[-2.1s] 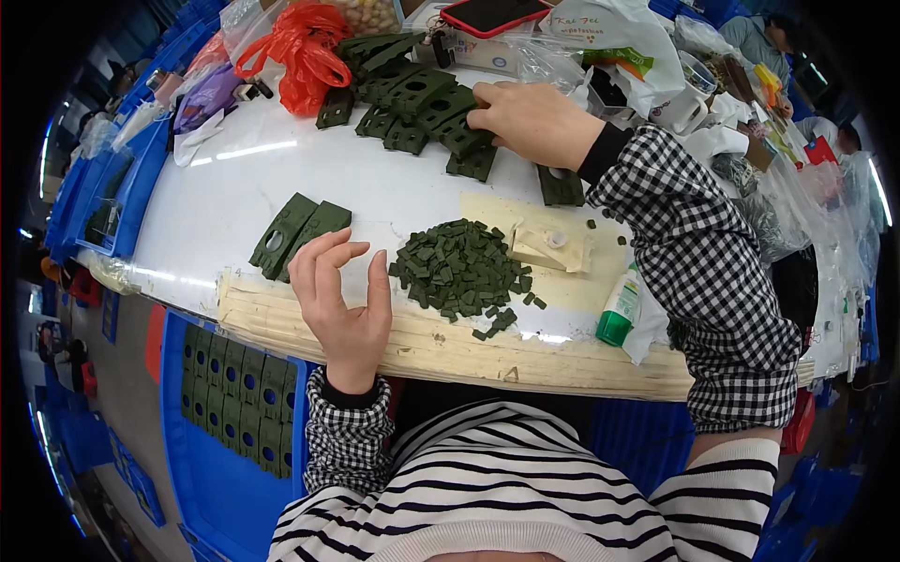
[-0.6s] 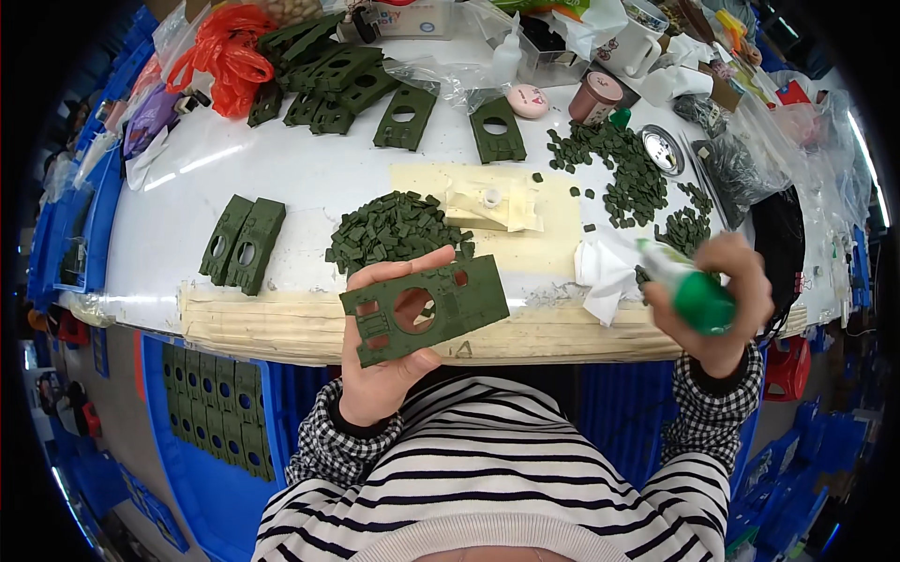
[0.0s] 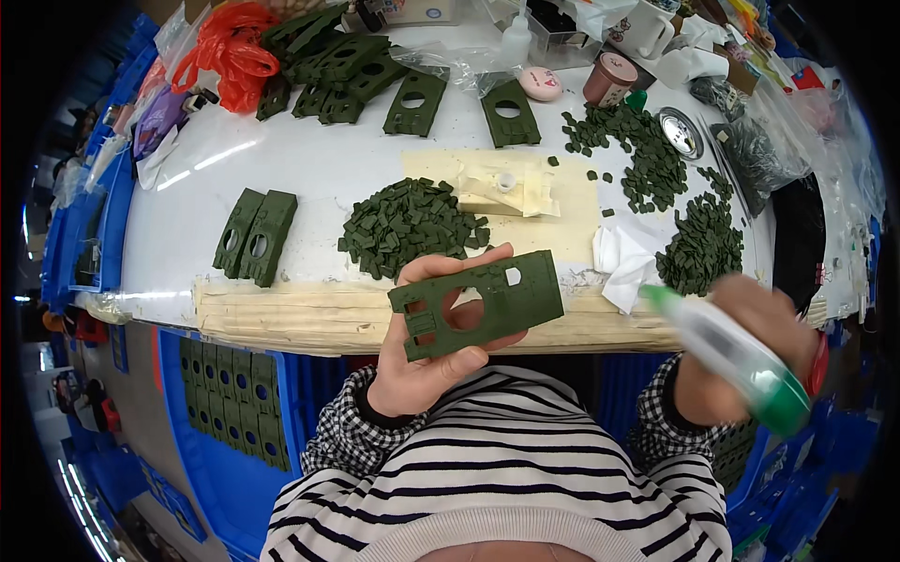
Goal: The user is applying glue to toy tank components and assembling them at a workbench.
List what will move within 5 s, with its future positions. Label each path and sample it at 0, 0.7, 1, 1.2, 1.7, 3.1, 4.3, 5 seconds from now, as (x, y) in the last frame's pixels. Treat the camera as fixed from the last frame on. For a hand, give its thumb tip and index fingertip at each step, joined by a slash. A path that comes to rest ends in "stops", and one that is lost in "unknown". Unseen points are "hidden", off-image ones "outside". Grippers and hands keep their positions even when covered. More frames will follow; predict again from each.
white and green glue bottle: (728, 357) (607, 284) (604, 283) (604, 283) (605, 279) (605, 275) (575, 306) (578, 306)
green toy tank hull: (475, 305) (481, 321) (481, 321) (481, 321) (482, 318) (480, 316) (504, 372) (502, 370)
left hand: (485, 353)/(459, 254) (497, 365)/(471, 281) (498, 365)/(473, 282) (498, 366)/(473, 282) (500, 363)/(474, 279) (491, 361)/(474, 271) (485, 369)/(538, 361) (486, 366)/(535, 332)
right hand: (658, 399)/(711, 304) (609, 307)/(600, 254) (620, 302)/(595, 259) (619, 300)/(594, 258) (624, 294)/(593, 255) (633, 285)/(594, 253) (570, 334)/(565, 277) (580, 333)/(568, 276)

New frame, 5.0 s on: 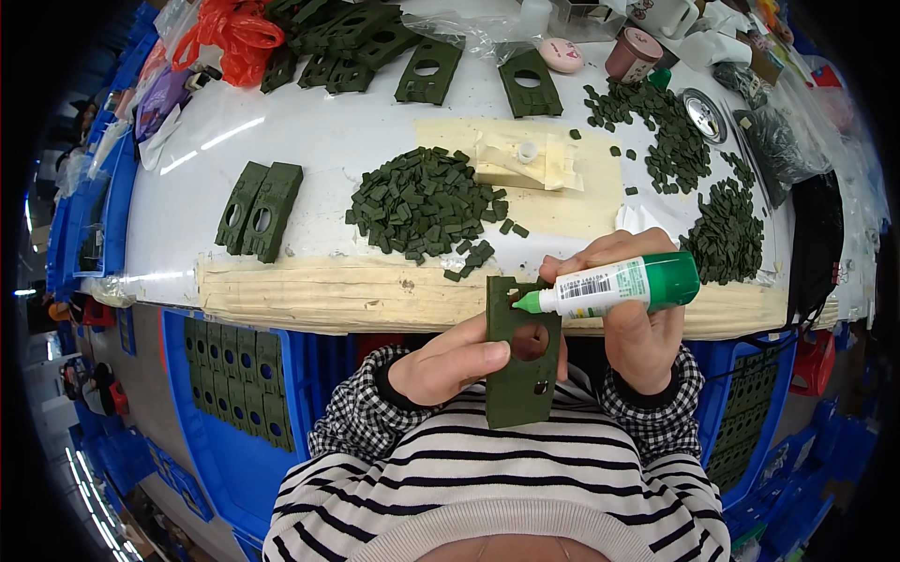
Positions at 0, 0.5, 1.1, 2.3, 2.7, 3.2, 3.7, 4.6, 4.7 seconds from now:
white and green glue bottle: (613, 287) (610, 290) (616, 283) (632, 279) (632, 279) (631, 282) (630, 285) (660, 266) (656, 266)
green toy tank hull: (523, 351) (524, 352) (525, 351) (509, 345) (509, 345) (506, 342) (506, 344) (286, 275) (287, 264)
left hand: (509, 347)/(557, 312) (506, 346)/(559, 339) (510, 347)/(558, 311) (496, 346)/(544, 312) (498, 345)/(545, 317) (489, 342)/(541, 278) (490, 344)/(542, 279) (307, 284)/(253, 254) (319, 269)/(255, 254)
right hand: (613, 316)/(600, 254) (600, 325)/(594, 258) (619, 309)/(599, 252) (647, 303)/(622, 244) (645, 303)/(620, 244) (649, 304)/(620, 247) (644, 307)/(618, 249) (714, 271)/(648, 239) (711, 273)/(645, 240)

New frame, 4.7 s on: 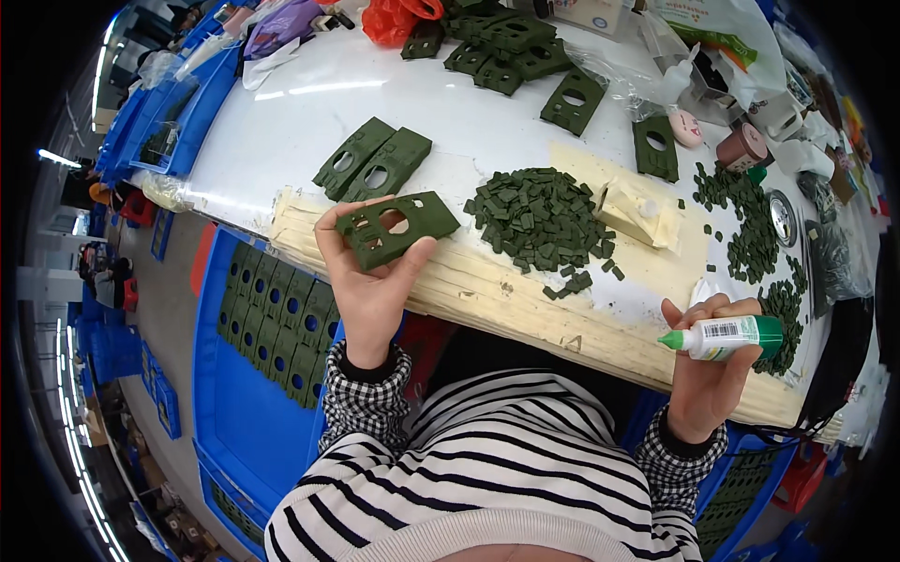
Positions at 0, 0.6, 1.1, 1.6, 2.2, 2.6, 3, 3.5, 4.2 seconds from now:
white and green glue bottle: (724, 337) (718, 349) (718, 352) (729, 353) (744, 373) (740, 373) (768, 184) (666, 94) (863, 232)
green toy tank hull: (398, 228) (398, 226) (399, 159) (429, 156) stops
green toy tank hull: (574, 101) (574, 101) (574, 101) (574, 101) (581, 89) (526, 70) (498, 136) (466, 176) (553, 244)
clear plastic bag: (622, 80) (622, 80) (622, 80) (622, 80) (622, 80) (622, 80) (622, 80) (621, 78) (823, 200)
left hand: (426, 244)/(365, 205) (418, 244)/(375, 207) (406, 184)/(369, 157) (414, 176)/(377, 144) (570, 121)/(552, 94) (514, 102)/(501, 49) (488, 188)/(454, 119) (454, 231)/(426, 164) (522, 302)/(515, 212)
right hand: (765, 354)/(720, 314) (751, 366)/(712, 319) (746, 369)/(714, 324) (754, 370)/(723, 326) (767, 395)/(740, 346) (767, 393)/(739, 339) (796, 170)/(753, 148) (680, 77)/(658, 82) unknown

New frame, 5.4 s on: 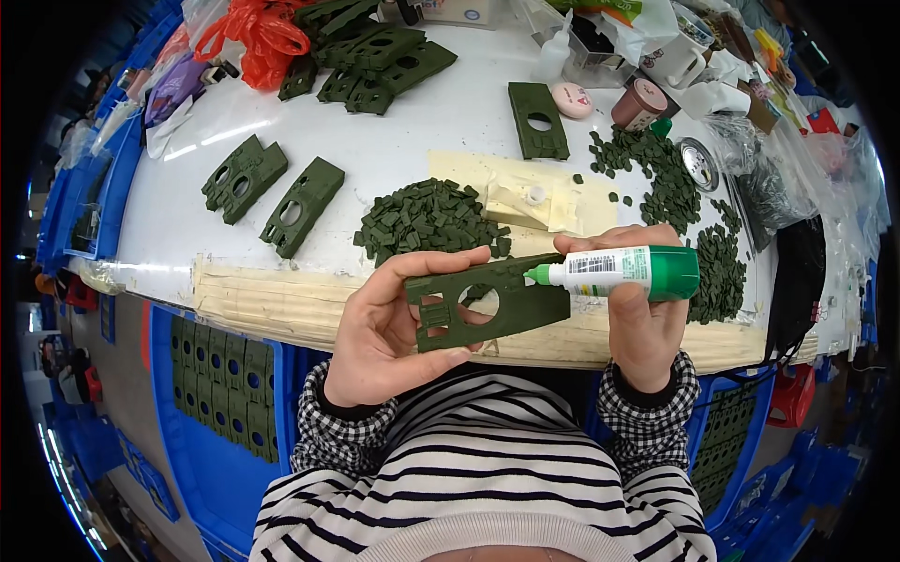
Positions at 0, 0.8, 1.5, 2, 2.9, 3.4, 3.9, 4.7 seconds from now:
white and green glue bottle: (619, 273) (622, 277) (617, 280) (640, 265) (577, 303) stops
green toy tank hull: (488, 302) (488, 301) (486, 303) (492, 302) (506, 374) stops
left hand: (465, 354)/(460, 258) (463, 353)/(462, 254) (463, 352)/(462, 255) (469, 338)/(457, 240) (488, 356)/(514, 281) stops
right hand: (612, 293)/(609, 240) (627, 294)/(615, 245) (612, 301)/(607, 247) (674, 277)/(632, 237) (572, 333)/(558, 275) (573, 335)/(556, 277) (585, 328)/(560, 276) (575, 344)/(554, 283)

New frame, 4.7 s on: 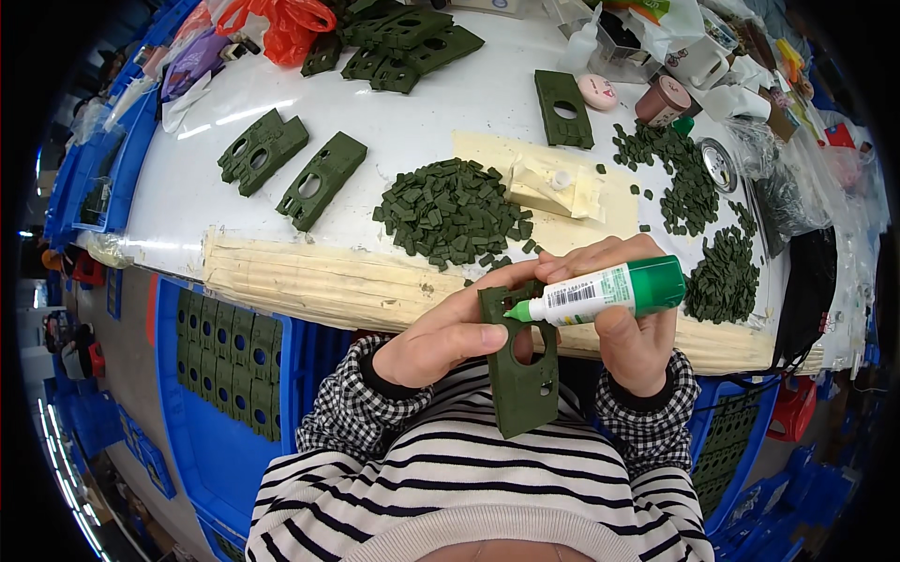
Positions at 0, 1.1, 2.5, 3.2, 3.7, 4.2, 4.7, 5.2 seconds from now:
white and green glue bottle: (602, 292) (625, 275) (622, 282) (660, 262) (650, 268) (647, 275) (655, 293) (671, 310)
green toy tank hull: (522, 360) (506, 358) (503, 358) (356, 232) (332, 195) (335, 191) stops
pair of green toy tank hulls: (263, 152) (263, 152) (263, 152) (263, 152) (263, 152) (263, 152) (272, 148) (242, 154)
left hand: (508, 332)/(539, 267) (498, 324)/(542, 261) (493, 319)/(543, 262) (336, 269)/(303, 214) (335, 222)/(292, 194) (335, 223)/(290, 206) (246, 152)/(239, 146) (228, 163)/(217, 152)
right hand: (598, 327)/(578, 266) (632, 292)/(604, 250) (630, 305)/(602, 257) (702, 272)/(644, 239) (693, 280)/(637, 243) (688, 287)/(636, 247) (704, 311)/(643, 262) (715, 329)/(655, 276)

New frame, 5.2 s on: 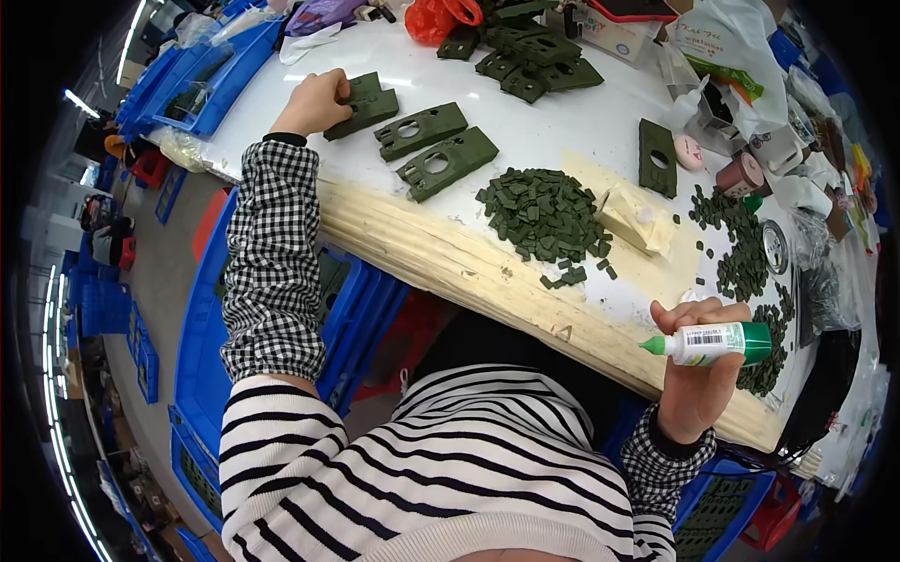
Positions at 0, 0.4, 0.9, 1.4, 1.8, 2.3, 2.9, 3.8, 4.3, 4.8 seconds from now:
white and green glue bottle: (712, 344) (704, 345) (692, 348) (697, 345) (703, 342) (696, 335) (713, 350) (705, 339) (697, 334) (695, 336)
pair of green toy tank hulls: (361, 105) (198, 284) (222, 320) stops
green toy tank hull: (544, 46) (544, 46) (544, 46) (544, 46) (544, 46) (544, 46) (559, 47) (602, 319) (597, 319) hidden
left hand: (343, 109)/(335, 96) (188, 293)/(176, 289) (216, 333)/(209, 324) (206, 310)/(198, 303) (180, 198)/(176, 200) (358, 62)/(349, 48) (549, 64)/(548, 43) (565, 351)/(604, 283) (560, 349)/(599, 284) unknown
right hand: (745, 364)/(704, 315) (740, 368)/(700, 319) (721, 376)/(687, 325) (732, 373)/(695, 321) (739, 364)/(700, 323) (723, 347)/(690, 316) (740, 363)/(708, 329) (719, 352)/(705, 314) (701, 349)/(699, 311) (698, 350)/(697, 312)

